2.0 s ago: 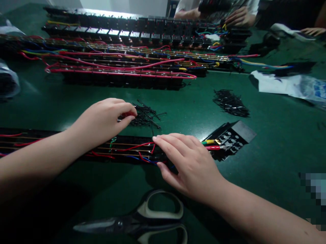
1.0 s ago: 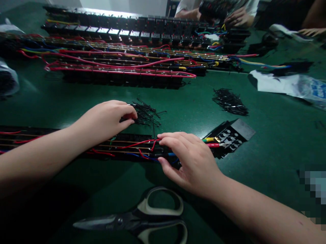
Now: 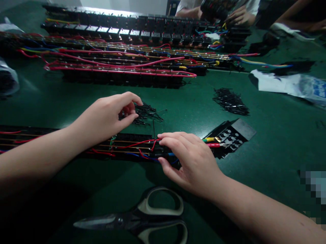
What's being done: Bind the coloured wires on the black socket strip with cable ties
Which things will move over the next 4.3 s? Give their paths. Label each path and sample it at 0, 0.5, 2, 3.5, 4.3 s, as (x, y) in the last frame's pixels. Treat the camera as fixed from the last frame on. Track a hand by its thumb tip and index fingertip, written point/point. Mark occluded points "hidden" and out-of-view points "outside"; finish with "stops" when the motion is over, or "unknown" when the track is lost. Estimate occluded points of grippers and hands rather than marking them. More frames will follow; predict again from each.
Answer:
black cable tie: hidden hidden (149, 155) (159, 154) hidden
left hand: (136, 115)/(140, 107) (137, 113)/(138, 103) (138, 170)/(155, 179) (154, 167)/(155, 170) (152, 142)/(155, 140)
right hand: (160, 156)/(159, 145) (160, 156)/(158, 145) (170, 148)/(168, 141) (183, 144)/(180, 145) (191, 149)/(193, 162)

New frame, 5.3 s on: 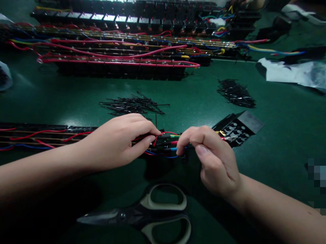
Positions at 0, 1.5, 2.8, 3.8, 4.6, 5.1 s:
black cable tie: hidden (172, 138) (172, 125) (169, 129) (164, 136) (164, 139)
left hand: (153, 135)/(158, 137) (154, 135)/(158, 136) (149, 134)/(154, 136) (150, 135)/(154, 136) (149, 134)/(154, 138) (154, 147)/(154, 154)
right hand: (192, 142)/(192, 157) (175, 133)/(182, 134) (171, 114)/(178, 116) (165, 121)/(174, 122) (161, 136)/(162, 139) (161, 137)/(161, 139)

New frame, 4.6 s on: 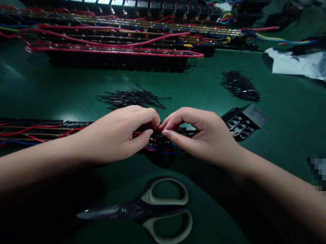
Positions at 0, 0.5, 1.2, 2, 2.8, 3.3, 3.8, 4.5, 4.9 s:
black cable tie: (166, 131) (166, 134) (163, 137) (163, 138) (165, 137) (165, 139) stops
left hand: (150, 129)/(156, 133) (156, 143)/(156, 149) (159, 159)/(157, 158) (161, 157)/(158, 158) (158, 152)/(157, 159) (160, 146)/(158, 150) (154, 143)/(152, 149) (158, 150)/(157, 153) (158, 151)/(157, 154)
right hand: (163, 131)/(164, 134) (163, 132)/(163, 134) (162, 134)/(165, 136) (163, 136)/(165, 142) (166, 138)/(167, 143) (167, 138)/(164, 143) (165, 139)/(162, 143) (165, 137)/(166, 142) (166, 139)/(166, 144)

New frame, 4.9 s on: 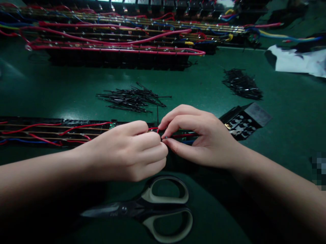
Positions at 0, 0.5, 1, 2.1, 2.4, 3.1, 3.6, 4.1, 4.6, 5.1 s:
left hand: (159, 150)/(157, 152) (157, 148)/(156, 155) (159, 141)/(159, 150) (159, 142)/(157, 151) (157, 142)/(154, 152) (155, 142)/(151, 152) (156, 141)/(152, 151) (157, 141)/(152, 151) (157, 141)/(153, 151) (156, 141)/(150, 151)

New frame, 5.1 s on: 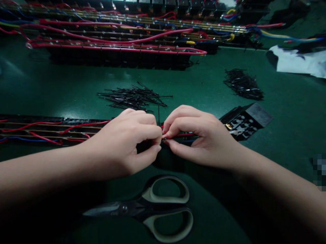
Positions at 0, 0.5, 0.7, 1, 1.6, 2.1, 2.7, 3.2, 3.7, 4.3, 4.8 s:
left hand: (157, 140)/(151, 150) (159, 139)/(151, 150) (158, 140)/(152, 151) (158, 139)/(151, 151) (156, 140)/(149, 152) (154, 140)/(149, 153) (158, 139)/(150, 151) (159, 139)/(151, 151) (160, 138)/(155, 148) (161, 138)/(154, 147) (162, 137)/(155, 143)

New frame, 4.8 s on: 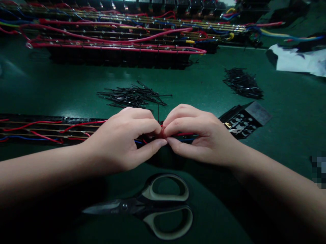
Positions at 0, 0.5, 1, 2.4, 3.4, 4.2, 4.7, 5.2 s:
black cable tie: hidden hidden (166, 135) (165, 144) (165, 150) (166, 148) (164, 149) (162, 151)
left hand: (162, 135)/(155, 142) (159, 134)/(154, 143) (160, 135)/(157, 140) (160, 141)/(156, 152) (159, 146)/(155, 159) (156, 163)/(167, 162) (146, 176)/(169, 172) (150, 178)/(167, 177)
right hand: (166, 137)/(163, 144) (169, 135)/(165, 143) (169, 134)/(169, 141) (163, 145)/(161, 144) (164, 145)/(165, 147) (166, 151)/(162, 145) (166, 147)/(162, 145) (165, 146)/(161, 147)

